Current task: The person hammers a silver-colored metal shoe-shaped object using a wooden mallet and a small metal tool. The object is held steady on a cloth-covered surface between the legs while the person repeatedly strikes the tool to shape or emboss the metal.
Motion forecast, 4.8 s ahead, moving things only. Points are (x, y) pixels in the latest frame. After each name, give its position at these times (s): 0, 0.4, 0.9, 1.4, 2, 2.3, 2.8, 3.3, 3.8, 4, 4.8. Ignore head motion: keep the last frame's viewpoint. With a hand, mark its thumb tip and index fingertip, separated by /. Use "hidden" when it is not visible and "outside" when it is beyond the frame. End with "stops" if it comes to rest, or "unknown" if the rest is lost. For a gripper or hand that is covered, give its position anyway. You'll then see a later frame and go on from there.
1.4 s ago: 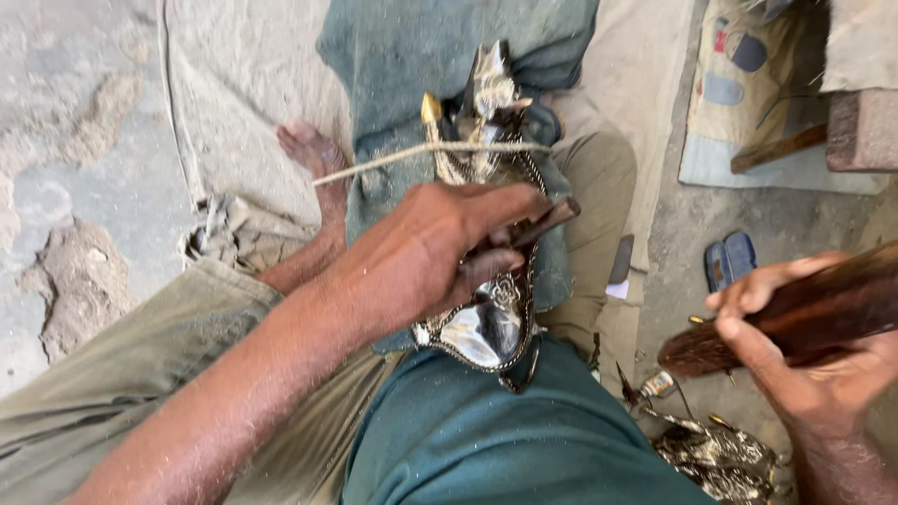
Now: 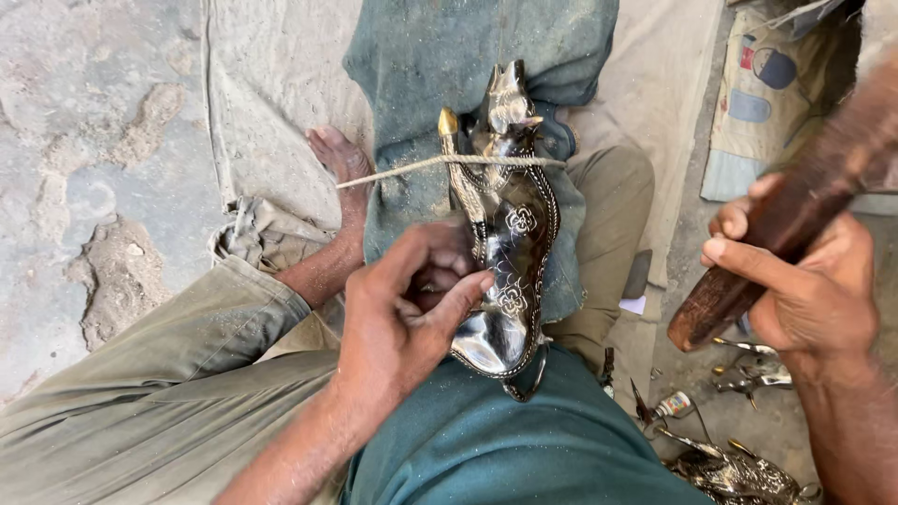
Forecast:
wooden mallet stick: (797, 210) (579, 122) (500, 152) (539, 123) (749, 176) (629, 217) (652, 199) (697, 242) (804, 304) (772, 292) (625, 82)
small metal chisel: (463, 250) (433, 256) (441, 254) (449, 241) (507, 242) (505, 239) (514, 242) (537, 265) (548, 284) (554, 289) (438, 229)
left hand: (489, 282)/(468, 241) (468, 274)/(436, 272) (474, 282)/(443, 273) (475, 284)/(450, 259) (513, 287)/(504, 227) (504, 289)/(501, 227) (504, 292)/(509, 241) (518, 304)/(548, 250) (520, 319)/(563, 278) (515, 318)/(558, 282) (464, 265)/(441, 247)
right hand: (719, 252)/(758, 205) (654, 168)/(636, 101) (600, 141)/(524, 91) (637, 151)/(585, 126) (715, 200)/(732, 157) (648, 283)/(652, 254) (658, 271)/(655, 239) (650, 306)/(659, 294) (691, 335)/(710, 320) (746, 317)/(731, 313) (652, 169)/(654, 89)

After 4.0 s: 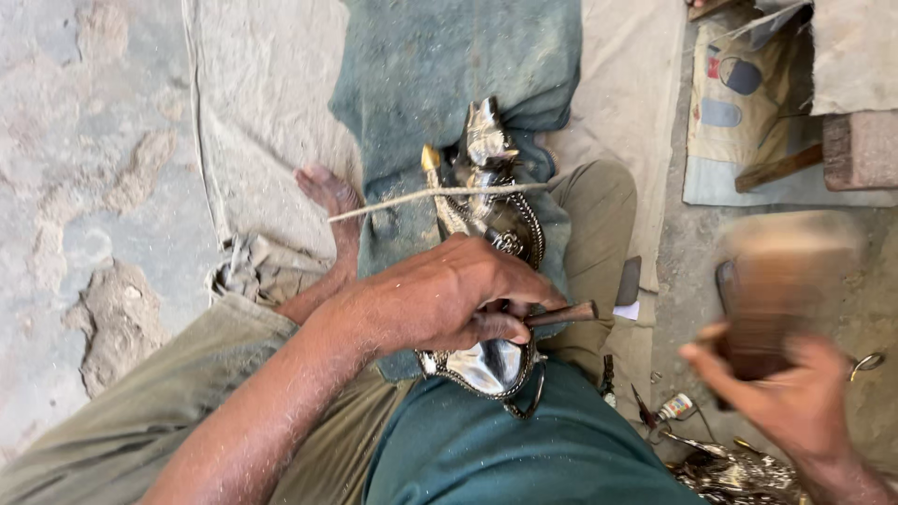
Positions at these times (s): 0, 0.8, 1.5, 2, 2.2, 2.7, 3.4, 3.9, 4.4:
wooden mallet stick: (772, 302) (611, 115) (479, 119) (470, 124) (486, 43) (753, 106) (718, 377) (724, 362) (656, 340)
small metal chisel: (557, 316) (441, 263) (425, 268) (421, 274) (422, 275) (496, 281) (570, 326) (570, 330) (565, 304)
left hand: (521, 345)/(560, 308) (469, 296)/(445, 279) (455, 297)/(430, 281) (457, 299)/(432, 297) (455, 296)/(431, 292) (502, 317)/(491, 285) (538, 348)/(594, 315) (539, 350)/(591, 321) (545, 325)/(588, 285)
right hand: (749, 328)/(734, 324) (643, 195)/(638, 121) (599, 144)/(551, 116) (590, 154)/(540, 122) (517, 114)/(495, 54) (655, 166)/(658, 106) (671, 414)/(694, 384) (700, 408)/(710, 373) (652, 399)/(663, 363)

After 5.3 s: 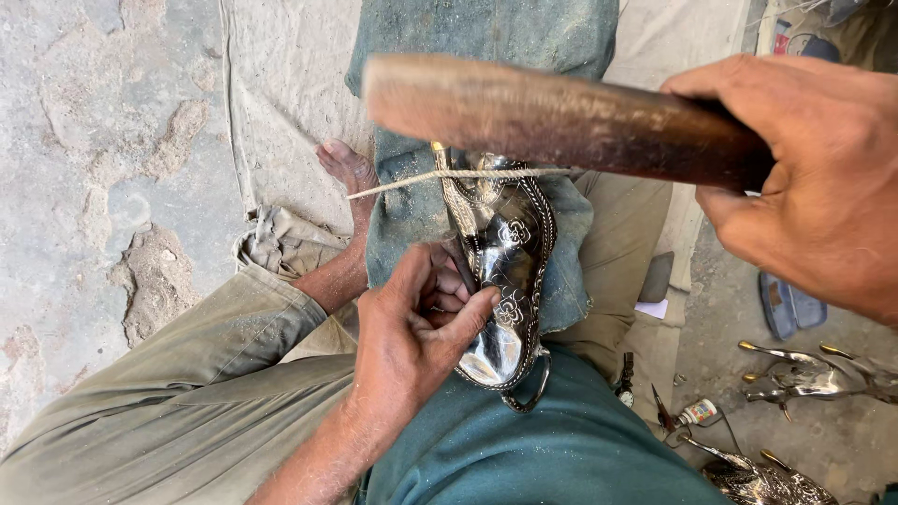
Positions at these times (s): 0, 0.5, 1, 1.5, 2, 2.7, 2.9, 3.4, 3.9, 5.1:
wooden mallet stick: (582, 123) (640, 128) (814, 183) (808, 321) (789, 282) (547, 106) (518, 101) (529, 187) (481, 156) (324, 173)
small metal chisel: (462, 267) (496, 260) (541, 277) (569, 319) (502, 276) (438, 259) (441, 258) (450, 263) (448, 276) (443, 290)
left hand: (488, 299)/(459, 275) (511, 309)/(495, 259) (535, 320)/(542, 265) (544, 346)/(592, 301) (526, 301)/(538, 250) (463, 284)/(444, 280) (468, 287)/(451, 270) (478, 296)/(448, 291) (477, 300)/(449, 291) (478, 300)/(445, 311)
right hand: (698, 169)/(669, 104) (696, 210)/(681, 144) (722, 288)/(744, 251) (695, 323)/(723, 311) (674, 318)/(687, 313) (670, 161)/(608, 80) (646, 141)/(584, 73) (662, 186)/(569, 129) (616, 186)/(549, 102) (591, 225)/(540, 97)

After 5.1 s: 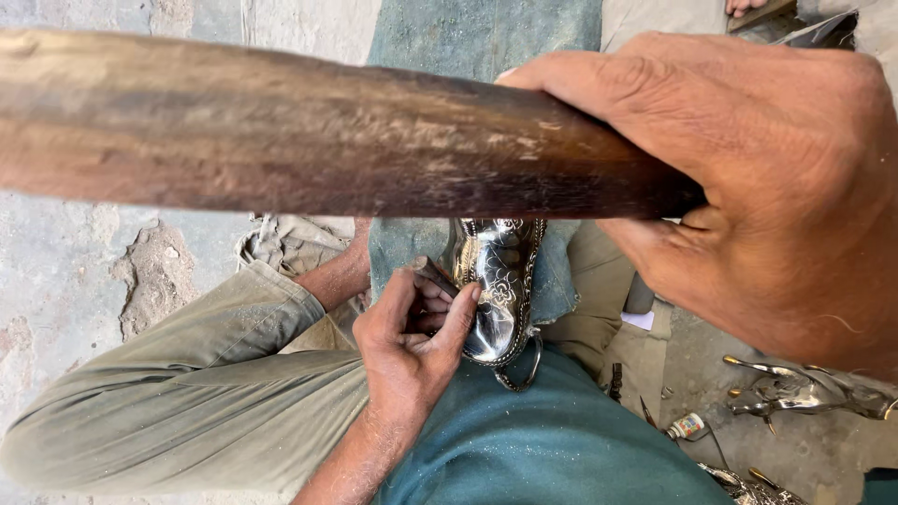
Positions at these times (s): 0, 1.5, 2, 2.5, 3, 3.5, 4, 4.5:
wooden mallet stick: (351, 140) (691, 257) (792, 226) (765, 351) (811, 483) (793, 325) (689, 366) (680, 382)
small metal chisel: (441, 281) (523, 232) (552, 243) (576, 289) (568, 327) (584, 271) (591, 289) (586, 309)
left hand: (473, 291)/(441, 300) (514, 266)/(539, 214) (526, 271)/(572, 217) (532, 271)/(582, 274) (528, 289)/(578, 302) (535, 253)/(594, 252) (559, 262)/(618, 271) (565, 278)/(611, 297)
right hand: (574, 197)/(530, 78) (641, 306)/(662, 281) (714, 322)/(735, 293) (685, 355)/(713, 341) (701, 361)/(749, 365) (677, 372)/(711, 341) (644, 380)/(673, 368) (657, 378)/(683, 370)

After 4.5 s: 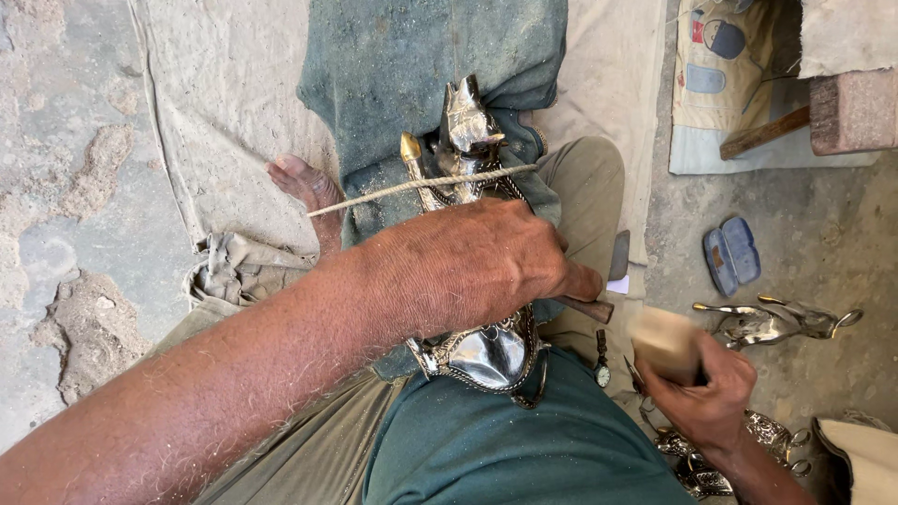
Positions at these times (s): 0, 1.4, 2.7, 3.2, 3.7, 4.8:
wooden mallet stick: (668, 348) (802, 236) (687, 36) (810, 200) (706, 309) (820, 249)
small metal chisel: (582, 306) (523, 232) (434, 229) (557, 237) (568, 264) (545, 239)
left hand: (557, 277)/(605, 289) (503, 263)/(521, 210) (468, 261)/(434, 226) (532, 263)/(570, 211) (532, 260)/(582, 242) (506, 254)/(544, 213)
right hand: (645, 347)/(669, 336) (704, 271)/(735, 223) (624, 146)/(595, 86) (712, 286)/(732, 239) (674, 342)/(710, 314) (756, 251)/(800, 194)

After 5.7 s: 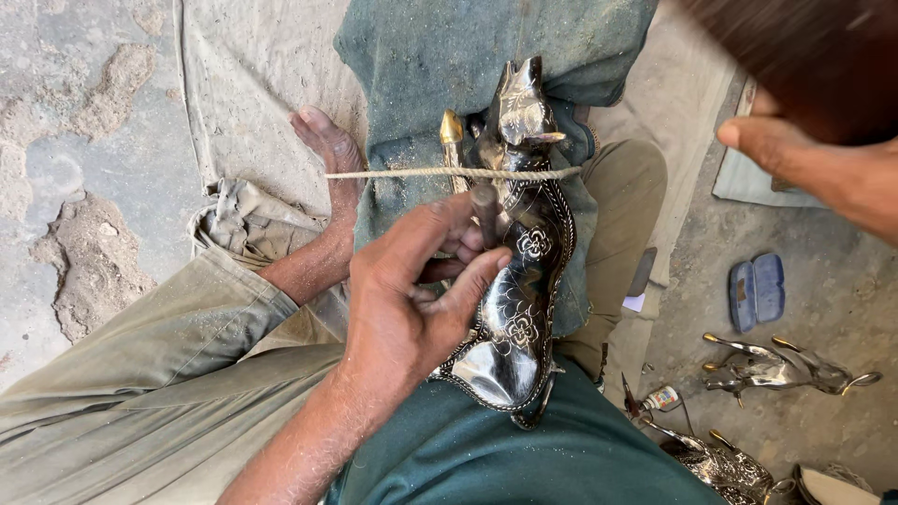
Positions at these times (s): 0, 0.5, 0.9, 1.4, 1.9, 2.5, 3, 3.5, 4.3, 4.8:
wooden mallet stick: (814, 56) (629, 58) (587, 97) (527, 27) (772, 2) (768, 27) (727, 119) (731, 213) (674, 139) (802, 212)
small metal chisel: (485, 217) (462, 209) (479, 206) (460, 215) (456, 223) (455, 225) (400, 253) (491, 266) (503, 246) (535, 262)
left hand: (503, 263)/(482, 203) (493, 250)/(462, 194) (501, 252)/(474, 200) (496, 249)/(466, 225) (495, 253)/(459, 216) (494, 250)/(459, 245) (437, 291)/(418, 269) (495, 314)/(498, 258) (502, 300)/(510, 225) (517, 310)/(538, 245)
right hand: (733, 152)/(748, 135) (739, 139)/(711, 80) (697, 124)/(664, 84) (620, 95)/(598, 58) (698, 93)/(681, 40) (653, 149)/(612, 70) (672, 226)/(705, 188) (687, 298)/(723, 230) (715, 237)/(711, 213) (721, 311)/(730, 253)

